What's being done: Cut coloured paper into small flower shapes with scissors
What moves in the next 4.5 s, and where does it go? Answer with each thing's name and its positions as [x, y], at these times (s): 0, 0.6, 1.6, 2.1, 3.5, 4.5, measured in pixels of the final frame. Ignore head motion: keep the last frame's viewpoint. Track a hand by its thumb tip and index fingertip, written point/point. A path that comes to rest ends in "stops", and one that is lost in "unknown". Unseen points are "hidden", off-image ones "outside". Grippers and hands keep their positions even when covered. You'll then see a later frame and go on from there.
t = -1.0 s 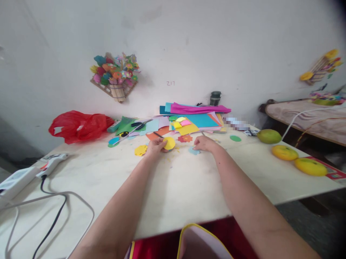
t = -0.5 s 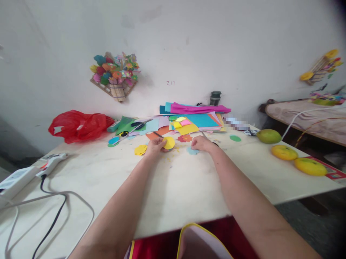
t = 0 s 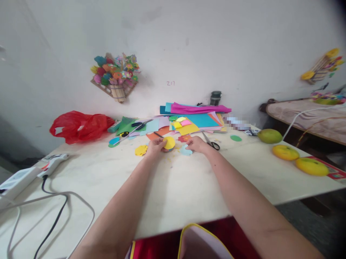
light blue paper flower: [187, 150] [181, 138] [173, 147] stops
left hand: [169, 140]/[167, 141] [170, 140]/[168, 142] [169, 140]/[171, 144] [174, 146]/[171, 147] [171, 143]/[167, 146] [163, 134]/[167, 143]
right hand: [186, 149]/[187, 147] [183, 133]/[184, 135] [174, 141]/[175, 141] [173, 140]/[174, 138] [177, 141]/[174, 144] [171, 142]/[177, 146]

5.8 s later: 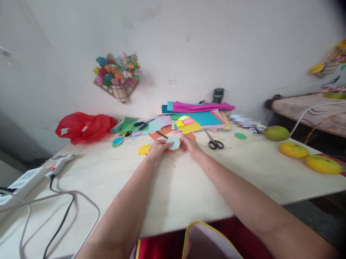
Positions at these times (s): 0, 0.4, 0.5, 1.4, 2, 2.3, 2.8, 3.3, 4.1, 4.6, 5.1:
light blue paper flower: [174, 144] [174, 145] [174, 145] [177, 142] [175, 143] [175, 144] [174, 144] [175, 145] [174, 140] [159, 133] [165, 137]
yellow paper circle: [174, 145] [174, 146] [174, 146] [175, 140] [175, 144] [175, 144] [174, 144] [175, 146] [174, 141] [160, 134] [166, 138]
left hand: [175, 143]/[170, 146] [176, 145]/[171, 147] [177, 145]/[172, 147] [170, 139]/[170, 140] [177, 144]/[174, 146] [177, 143]/[173, 146] [176, 142]/[173, 145] [177, 145]/[176, 146] [175, 140]/[173, 141] [161, 134]/[161, 135] [167, 138]/[167, 138]
right hand: [180, 133]/[178, 141] [175, 141]/[179, 144] [175, 141]/[179, 144] [178, 137]/[182, 141] [177, 139]/[180, 143] [176, 139]/[180, 143] [175, 140]/[179, 143] [176, 141]/[180, 144] [177, 138]/[179, 141] [211, 136]/[215, 135] [212, 140]/[211, 138]

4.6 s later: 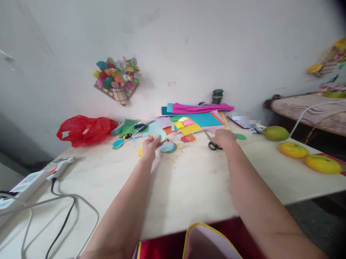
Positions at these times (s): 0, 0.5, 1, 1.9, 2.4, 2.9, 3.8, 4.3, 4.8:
light blue paper flower: [159, 135] [165, 139] [166, 140] [162, 137] stops
yellow paper circle: [160, 136] [166, 140] [166, 140] [163, 138] [162, 137] hidden hidden hidden hidden
black-handled scissors: [212, 143] [210, 140] [213, 137] [179, 145] [175, 146] stops
left hand: [161, 136]/[161, 137] [167, 140]/[167, 140] [167, 141]/[167, 140] [163, 138]/[161, 139] stops
right hand: [211, 137]/[215, 136] [212, 141]/[211, 139] [216, 138]/[216, 135] [174, 145]/[176, 146] [171, 146]/[174, 149] stops

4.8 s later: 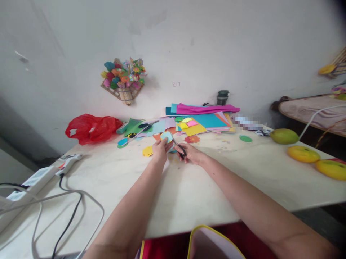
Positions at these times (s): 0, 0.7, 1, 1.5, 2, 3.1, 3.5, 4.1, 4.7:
light blue paper flower: [167, 137] [166, 137] [166, 137] [165, 137] [166, 137] [166, 137] [165, 137] [181, 147] [179, 145]
black-handled scissors: [180, 148] [179, 148] [180, 148] [180, 147] [180, 148] [180, 148] [185, 148] [190, 137] [185, 139]
left hand: [168, 138]/[167, 138] [167, 138]/[166, 138] [168, 138]/[166, 139] [167, 138]/[166, 138] [166, 138]/[166, 138] [167, 139]/[165, 138] [166, 138]/[165, 137] [182, 149]/[181, 149] [180, 146]/[179, 147]
right hand: [173, 146]/[175, 151] [173, 147]/[175, 152] [173, 147]/[176, 151] [173, 148]/[175, 151] [173, 148]/[175, 151] [174, 148]/[175, 151] [182, 149]/[183, 153] [186, 146]/[185, 138] [181, 144]/[181, 137]

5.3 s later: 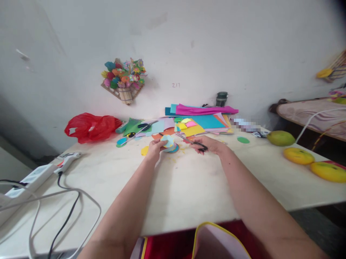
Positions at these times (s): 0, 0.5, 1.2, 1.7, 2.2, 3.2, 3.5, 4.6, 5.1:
black-handled scissors: [195, 144] [193, 152] [190, 152] [189, 152] [189, 152] [188, 152] [188, 152] [184, 146] [183, 145]
right hand: [191, 146]/[193, 149] [192, 158]/[193, 158] [189, 159]/[189, 158] [187, 158]/[188, 158] [186, 157]/[187, 158] [185, 158]/[186, 158] [184, 158]/[186, 157] [180, 148]/[185, 151] [178, 145]/[182, 150]

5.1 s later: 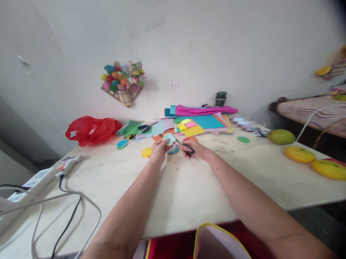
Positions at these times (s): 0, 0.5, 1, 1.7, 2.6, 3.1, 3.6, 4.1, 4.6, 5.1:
light blue paper flower: [169, 139] [169, 139] [169, 139] [168, 140] [167, 139] [178, 149] [177, 148] [174, 143] [167, 139] [167, 140]
yellow paper circle: hidden hidden hidden hidden hidden [178, 150] [177, 148] [174, 144] [167, 140] [167, 141]
black-handled scissors: [183, 146] [184, 146] [183, 146] [183, 146] [185, 145] [188, 139] [185, 141] [185, 137] [188, 144] [190, 150]
left hand: [170, 140]/[168, 140] [170, 140]/[169, 140] [169, 140]/[169, 140] [168, 140]/[168, 140] [167, 140]/[166, 140] [179, 150]/[178, 149] [178, 148]/[177, 148] [176, 144]/[175, 144] [167, 140]/[167, 139] [167, 141]/[166, 141]
right hand: [178, 146]/[182, 150] [179, 146]/[181, 150] [178, 146]/[182, 151] [179, 147]/[182, 151] [181, 147]/[184, 151] [183, 146]/[183, 139] [180, 146]/[180, 139] [178, 142]/[181, 137] [184, 146]/[190, 150] [188, 154]/[188, 156]

